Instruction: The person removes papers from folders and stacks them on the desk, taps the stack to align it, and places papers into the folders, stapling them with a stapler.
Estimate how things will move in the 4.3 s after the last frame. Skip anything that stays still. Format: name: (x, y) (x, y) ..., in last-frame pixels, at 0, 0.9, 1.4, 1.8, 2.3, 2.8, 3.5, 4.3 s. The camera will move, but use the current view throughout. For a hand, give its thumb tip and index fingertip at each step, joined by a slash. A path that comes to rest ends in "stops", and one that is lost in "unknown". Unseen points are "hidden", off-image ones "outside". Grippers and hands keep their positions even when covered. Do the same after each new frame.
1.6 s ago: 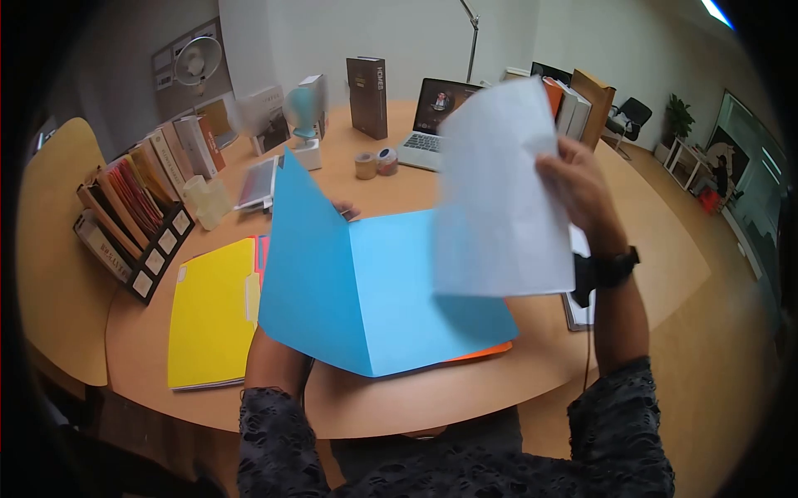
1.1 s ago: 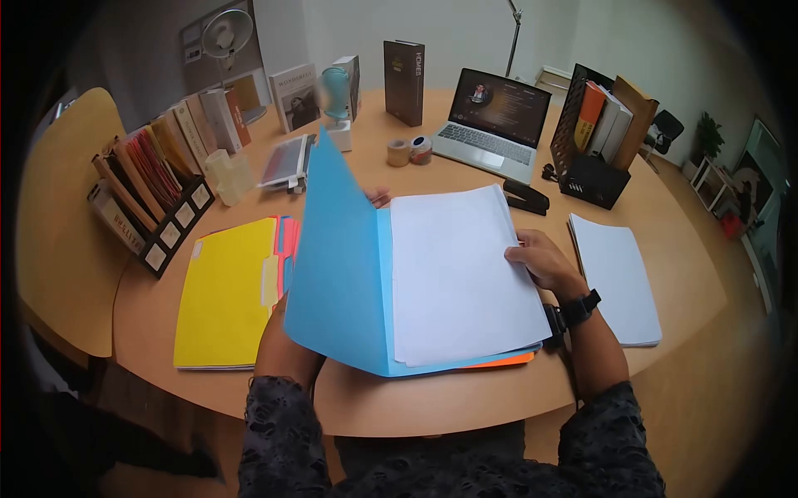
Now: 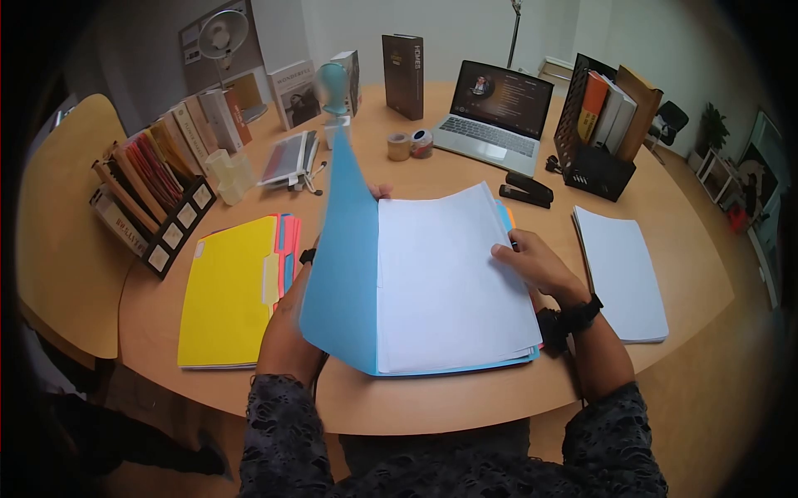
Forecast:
blue file folder: (364, 280) (364, 281) (364, 282) (364, 279) (366, 278) (366, 280) (367, 278) (382, 272)
black stapler: (526, 190) (526, 190) (526, 190) (526, 190) (526, 190) (520, 185) (443, 187) (437, 205)
right hand: (498, 246)/(501, 254) (511, 258)/(522, 264) (506, 269)/(517, 277) (504, 273)/(517, 281) (520, 217)/(534, 220) (534, 186)/(529, 180) (460, 193)/(442, 183) (449, 202)/(436, 200)

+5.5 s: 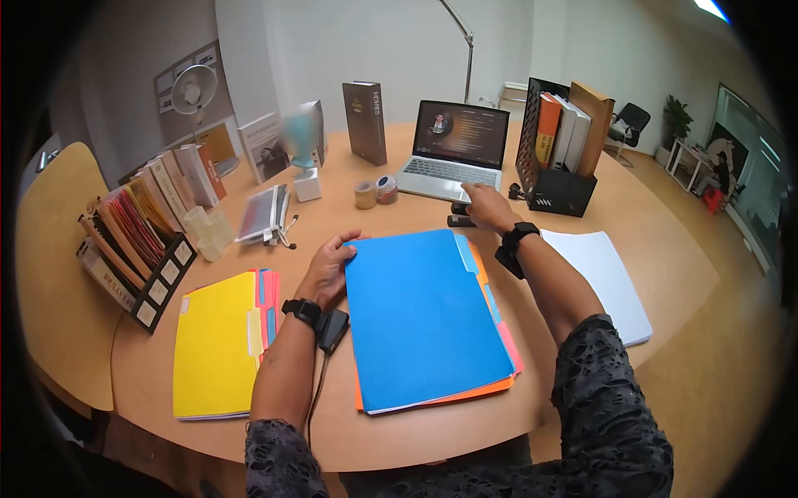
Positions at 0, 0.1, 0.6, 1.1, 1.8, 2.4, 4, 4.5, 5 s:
blue file folder: (424, 317) (424, 318) (424, 289) (228, 314) (214, 349) stops
orange file folder: (468, 393) (468, 393) (468, 393) (468, 393) (468, 393) (468, 393) (384, 332) (375, 330) (368, 332)
white paper sheets: hidden hidden hidden hidden hidden hidden hidden (584, 269) (589, 211)
left hand: (356, 246)/(360, 234) (355, 246)/(359, 233) (362, 243)/(369, 236) (181, 292)/(189, 279) (192, 269)/(197, 269) (387, 275)/(387, 260) (334, 303)/(345, 284) (339, 266)/(350, 251) (313, 317)/(324, 302)
right hand: (471, 204)/(465, 196) (471, 200)/(472, 188) (476, 226)/(477, 225) (502, 248)/(495, 254) (503, 255)/(496, 258) (497, 258)/(493, 260) (554, 297)/(572, 283) (569, 285)/(578, 281) (595, 191)/(590, 201)

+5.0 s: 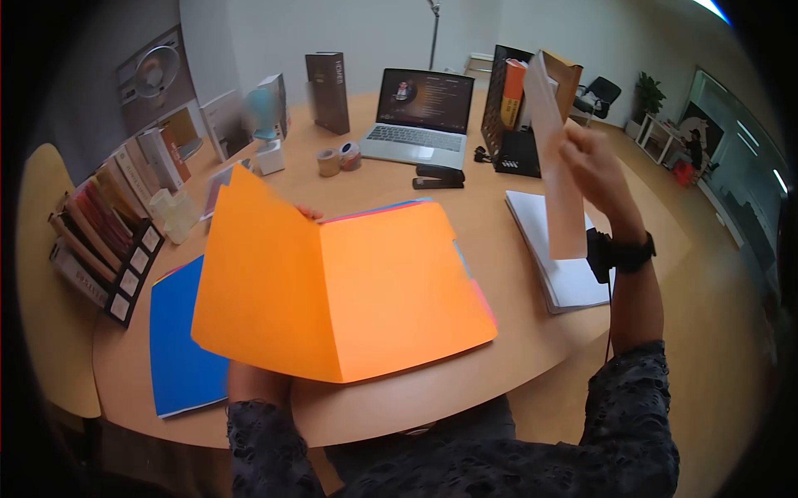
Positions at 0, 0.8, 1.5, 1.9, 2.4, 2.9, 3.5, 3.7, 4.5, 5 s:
orange file folder: (334, 289) (310, 293) (310, 293) (310, 295) (312, 293) (316, 293) (313, 294) (314, 294) (333, 280) (325, 286)
black stapler: (439, 177) (439, 177) (439, 177) (439, 177) (439, 177) (439, 177) (429, 177) (400, 173) (367, 204) (366, 214)
white paper sheets: (556, 162) (397, 281) stops
left hand: (282, 287)/(291, 271) (291, 216)/(298, 206) (292, 210)/(302, 207) (294, 210)/(303, 207) (295, 209)/(303, 207) (295, 206)/(304, 208) (295, 206)/(303, 210) (297, 208)/(304, 211) (301, 200)/(314, 204) (306, 204)/(317, 208)
right hand: (562, 145)/(557, 154) (448, 250)/(444, 253) (444, 257)/(446, 259) (439, 260)/(447, 262) (441, 258)/(449, 260) (450, 236)/(456, 237) (438, 174)/(429, 168) (413, 174)/(403, 169) (379, 207)/(363, 204) (376, 213)/(367, 213)

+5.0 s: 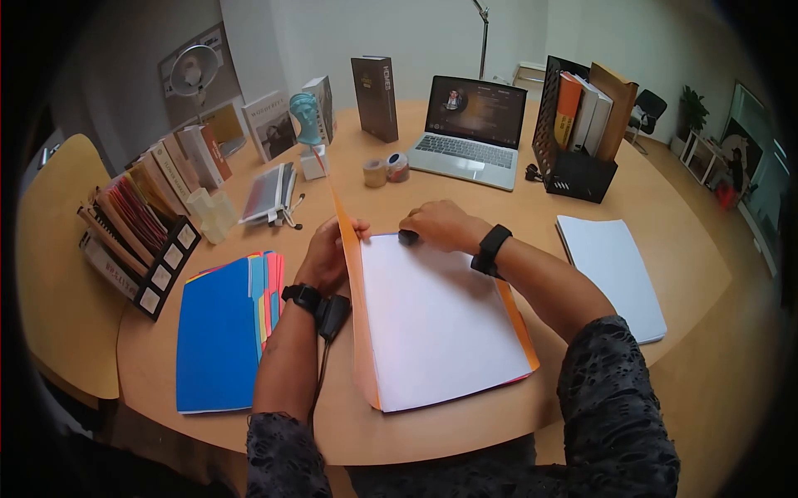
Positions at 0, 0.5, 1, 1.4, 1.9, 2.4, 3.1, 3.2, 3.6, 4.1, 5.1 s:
orange file folder: (363, 311) (372, 305) (449, 317) (489, 363) (306, 296) (209, 328) (223, 379) stops
red file folder: (514, 380) (514, 380) (514, 380) (514, 380) (514, 380) (514, 380) (514, 380) (514, 380) (449, 321) (374, 314) (372, 313)
black stapler: (411, 237) (447, 197) (484, 197) stops
left hand: (348, 221)/(360, 225) (346, 219)/(355, 220) (357, 224)/(363, 216) (356, 208)/(361, 197) (237, 265)/(248, 252) (166, 326)/(172, 323) (378, 225)/(391, 221) (383, 231)/(396, 228) (362, 224)/(374, 215) (346, 238)/(355, 225) (337, 236)/(347, 226)
right hand: (422, 233)/(413, 232) (459, 194)/(453, 191) (477, 184)/(481, 191) (486, 225)/(480, 223) (522, 215)/(510, 222) (518, 235)/(509, 242) (514, 234)/(505, 243) (511, 235)/(504, 244) (494, 227)/(489, 234) (456, 263)/(452, 242) (598, 232)/(602, 233)

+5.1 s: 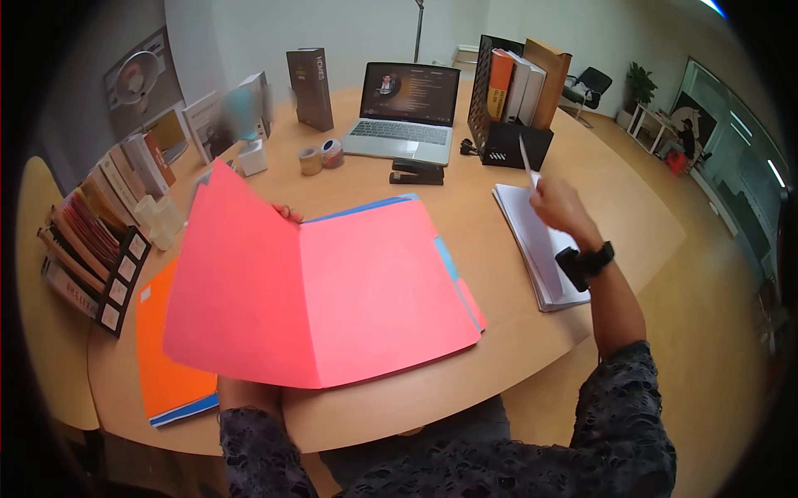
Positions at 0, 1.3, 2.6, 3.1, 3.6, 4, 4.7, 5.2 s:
red file folder: (314, 293) (291, 299) (286, 299) (288, 294) (287, 295) (297, 281) (297, 297) (360, 268)
black stapler: (416, 173) (416, 173) (416, 173) (408, 171) (353, 192) (354, 201) (351, 215) (402, 167)
white paper sheets: (539, 218) (371, 288) (372, 293) (372, 293) (372, 293) (372, 293) (372, 293) hidden
left hand: (276, 224)/(285, 214) (276, 233)/(282, 226) (270, 205)/(282, 205) (271, 204)/(286, 206) (274, 204)/(285, 201) (278, 202)/(287, 201) (283, 206)/(292, 207) (289, 211)/(293, 201)
right hand: (534, 193)/(538, 195) (426, 247)/(430, 252) (419, 209)/(431, 198) (419, 169)/(413, 165) (369, 190)/(358, 186) (368, 200)/(355, 199) (360, 211)/(354, 210) (411, 172)/(405, 166)

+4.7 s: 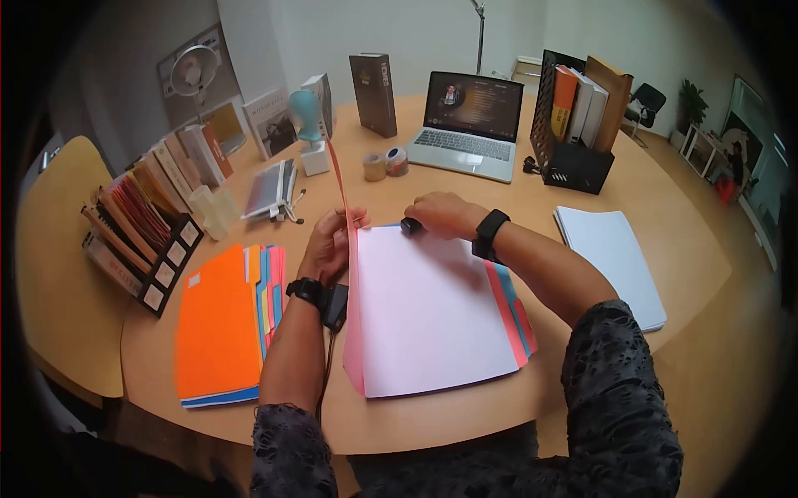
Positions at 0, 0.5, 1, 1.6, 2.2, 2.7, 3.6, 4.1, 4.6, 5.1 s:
red file folder: (355, 305) (422, 284) (433, 300) (272, 286) (219, 353) stops
blue file folder: (509, 293) (509, 293) (509, 293) (509, 293) (509, 293) (509, 293) (380, 307) (398, 299) (387, 302) (370, 305)
black stapler: (414, 227) (466, 182) (480, 190) stops
white paper sheets: hidden hidden hidden hidden hidden hidden hidden hidden (603, 251) (580, 208)
left hand: (346, 212)/(356, 213) (353, 217)/(357, 208) (353, 208)/(357, 197) (212, 242)/(223, 237) (175, 292)/(177, 296) (394, 235)/(393, 216) (345, 216)/(360, 207) (328, 224)/(342, 222) (299, 339)/(312, 342) (305, 354)/(312, 356)
right hand: (424, 224)/(417, 222) (475, 188)/(470, 181) (468, 210)/(468, 215) (524, 164)/(515, 171) (532, 203)/(521, 207) (501, 225)/(495, 231) (559, 239)/(573, 233) (574, 278)/(588, 259) (591, 265)/(592, 262) (590, 164)/(581, 157)

